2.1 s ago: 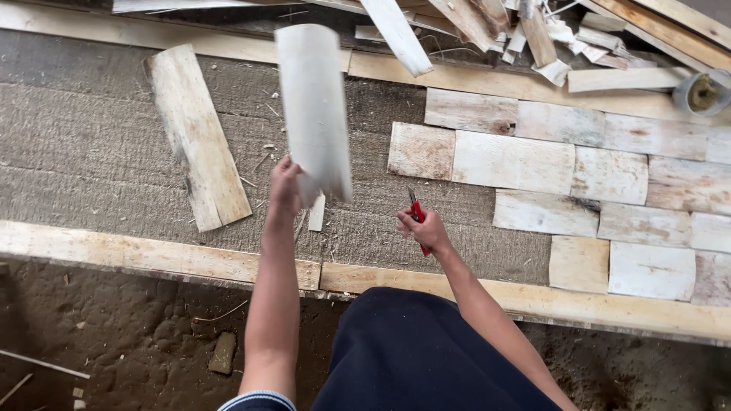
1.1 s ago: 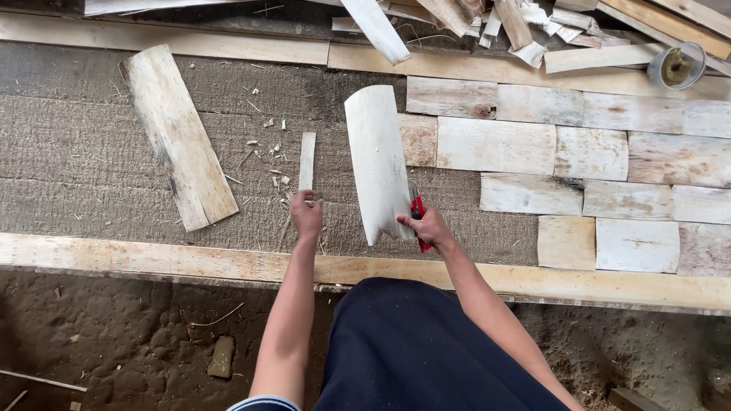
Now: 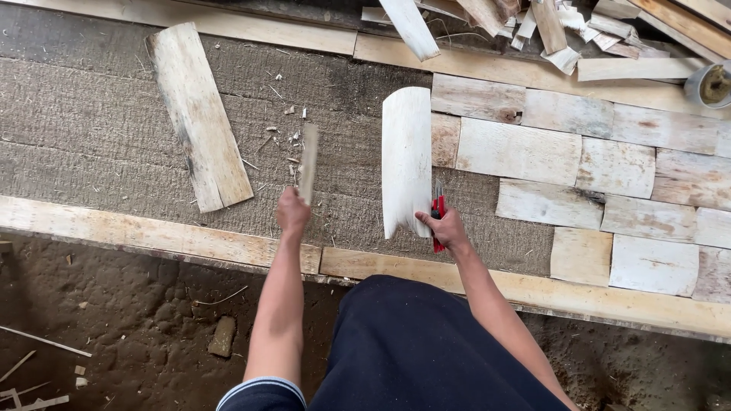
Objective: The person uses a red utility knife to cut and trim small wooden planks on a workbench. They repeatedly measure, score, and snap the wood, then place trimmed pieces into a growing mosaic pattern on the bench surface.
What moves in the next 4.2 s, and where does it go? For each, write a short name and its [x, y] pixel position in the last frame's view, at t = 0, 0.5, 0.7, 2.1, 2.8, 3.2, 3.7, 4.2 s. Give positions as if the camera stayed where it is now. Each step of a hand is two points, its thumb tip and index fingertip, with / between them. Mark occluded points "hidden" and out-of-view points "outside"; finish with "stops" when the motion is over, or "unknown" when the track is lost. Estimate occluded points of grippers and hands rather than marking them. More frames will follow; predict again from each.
red utility knife: [439, 217] [431, 215] [427, 217] [481, 209] [500, 213] [496, 216] [488, 206] [490, 208]
curved white veneer sheet: [407, 162] [392, 155] [382, 156] [440, 192] [458, 202] [447, 205] [446, 206] [457, 204]
narrow wooden measuring strip: [308, 167] [313, 149] [340, 140] [498, 159] [539, 166] [509, 172] [488, 174] [509, 174]
left hand: [305, 200]/[301, 196] [317, 188]/[316, 182] [342, 176]/[340, 168] [442, 203]/[423, 177] [454, 195]/[445, 189] [440, 197]/[430, 187] [433, 199]/[424, 189] [438, 190]/[437, 190]
right hand: [416, 213]/[428, 216] [403, 213]/[417, 217] [406, 220]/[415, 220] [450, 205]/[469, 211] [472, 207]/[490, 211] [474, 213]/[475, 207] [460, 210]/[472, 212] [467, 201]/[469, 204]

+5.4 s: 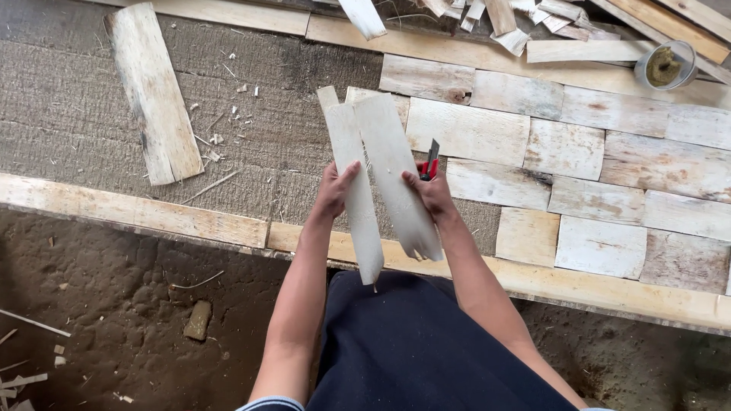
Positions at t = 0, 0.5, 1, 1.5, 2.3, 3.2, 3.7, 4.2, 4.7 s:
red utility knife: [429, 167] [431, 168] [451, 179] [430, 184] [395, 193] [301, 161] [233, 80] [211, 83] [242, 158]
curved white veneer sheet: [397, 177] [399, 181] [422, 169] [397, 176] [371, 187] [317, 145] [282, 65] outside outside
narrow wooden measuring strip: [329, 100] [333, 98] [305, 89] [324, 97] [324, 130] [148, 158] [149, 136] [141, 139] [151, 133]
long stained veneer plank: [155, 94] [155, 94] [155, 94] [155, 94] [155, 94] [155, 94] [155, 94] [159, 89] [161, 70]
slim pointed white veneer piece: [356, 192] [331, 192] [327, 178] [333, 184] [356, 183] hidden hidden hidden hidden
left hand: [361, 158]/[358, 163] [345, 163]/[337, 168] [332, 152]/[334, 153] [343, 161]/[345, 162] [341, 152]/[346, 158] [171, 184]/[169, 186] [172, 165]/[154, 169] [172, 160]/[165, 161] [190, 157]/[177, 159]
right hand: [401, 172]/[405, 167] [401, 179]/[407, 174] [431, 173]/[436, 174] [411, 179]/[416, 168] [377, 185]/[382, 181] [287, 149]/[295, 147] [221, 49]/[233, 50] [187, 78]/[196, 79] [217, 148]/[231, 141]

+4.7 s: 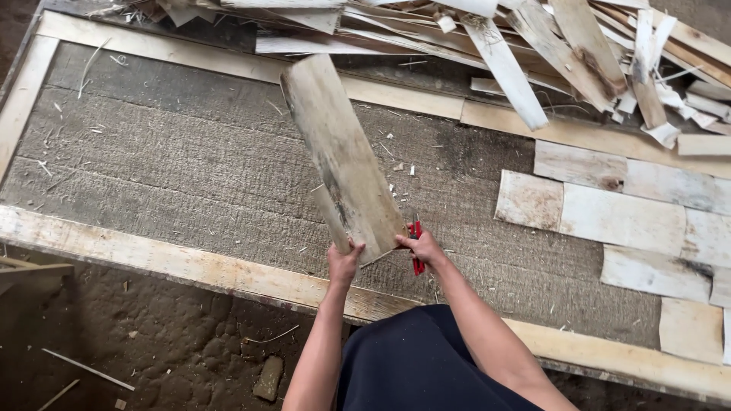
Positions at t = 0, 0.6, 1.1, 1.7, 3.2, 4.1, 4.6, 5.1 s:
red utility knife: [417, 247] [485, 223] [459, 249] [487, 243] [608, 318] [585, 293] [594, 292] [588, 299]
narrow wooden measuring strip: [331, 220] [382, 245] [355, 213] [356, 207] [484, 217] [442, 243] [413, 245] [401, 219]
long stained veneer plank: [343, 160] [364, 209] [360, 215] [366, 217] [453, 253] [480, 221] [478, 252] [484, 253]
left hand: [366, 244]/[355, 246] [407, 278]/[394, 274] [350, 243]/[346, 239] [348, 210]/[348, 214] [462, 239]/[461, 235] [470, 242]/[460, 250] [439, 279]/[434, 279] [414, 254]/[402, 253]
right hand: [394, 236]/[402, 227] [465, 219]/[468, 217] [445, 242]/[449, 241] [484, 225]/[473, 226] [597, 303]/[593, 301] [567, 282]/[568, 276] [578, 285]/[579, 282] [575, 298]/[575, 293]

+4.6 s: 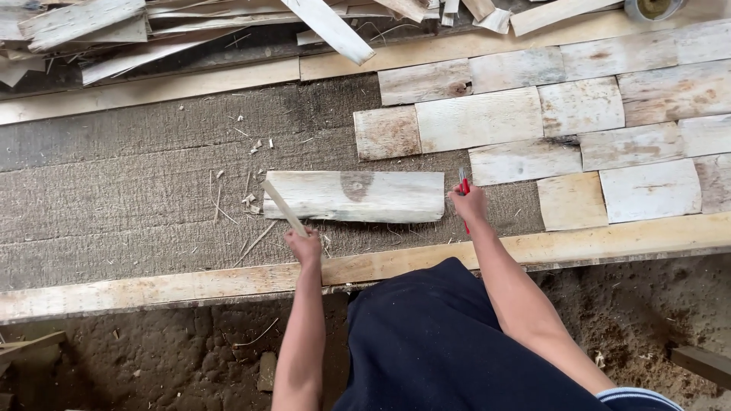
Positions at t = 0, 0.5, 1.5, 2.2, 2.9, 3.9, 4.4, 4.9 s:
red utility knife: [465, 196] [459, 205] [484, 188] [485, 188] [346, 179] [338, 176] [376, 172] [393, 169]
narrow wooden measuring strip: [286, 210] [266, 189] [291, 182] [293, 179] [318, 161] stops
long stained veneer plank: [354, 196] [359, 195] [381, 182] [384, 181] [380, 181] [376, 180] [379, 181] [382, 182]
left hand: [324, 233]/[317, 235] [293, 218]/[279, 220] [319, 212]/[303, 212] [315, 206]/[304, 209] [324, 194]/[313, 191] stops
right hand: [449, 195]/[451, 192] [447, 208]/[448, 204] [470, 187]/[473, 182] [471, 187]/[475, 183] [337, 186]/[347, 191] [330, 185]/[338, 191] [366, 180]/[374, 189] [383, 177]/[392, 186]

